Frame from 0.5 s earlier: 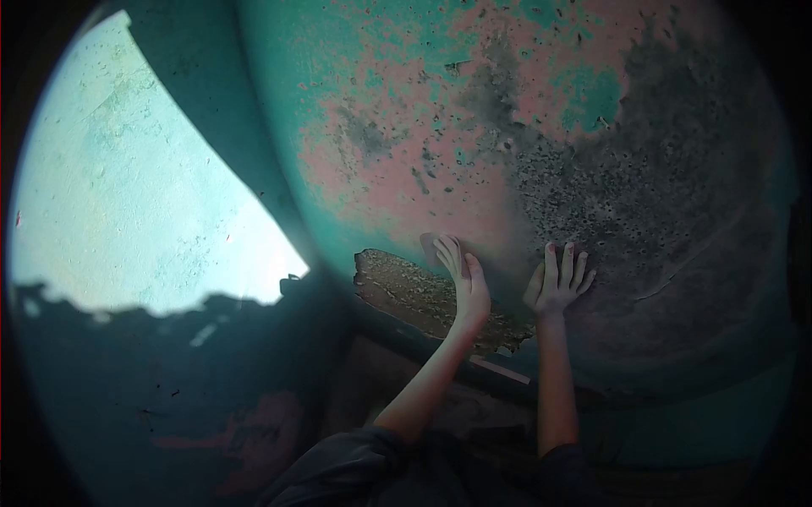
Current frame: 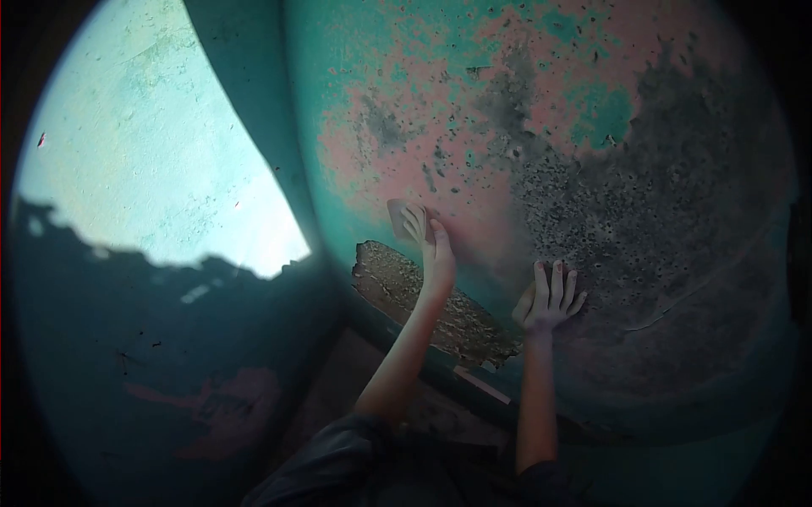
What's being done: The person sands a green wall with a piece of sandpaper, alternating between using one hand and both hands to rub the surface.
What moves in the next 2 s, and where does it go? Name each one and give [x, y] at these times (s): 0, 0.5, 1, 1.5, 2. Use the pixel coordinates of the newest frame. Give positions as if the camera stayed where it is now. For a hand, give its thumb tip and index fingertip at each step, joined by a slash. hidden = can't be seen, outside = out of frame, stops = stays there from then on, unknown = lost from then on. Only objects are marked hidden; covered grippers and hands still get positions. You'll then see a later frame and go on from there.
piece of sandpaper: [407, 219] [411, 199] [468, 241] [486, 255] [508, 266]
left hand: [437, 221]/[415, 205] [456, 217]/[430, 191] [494, 273]/[483, 234] [502, 311]/[506, 259] [478, 273]/[484, 259]
right hand: [537, 286]/[540, 263] [535, 291]/[537, 266] [533, 295]/[535, 272] [496, 298]/[503, 275] [494, 304]/[521, 284]

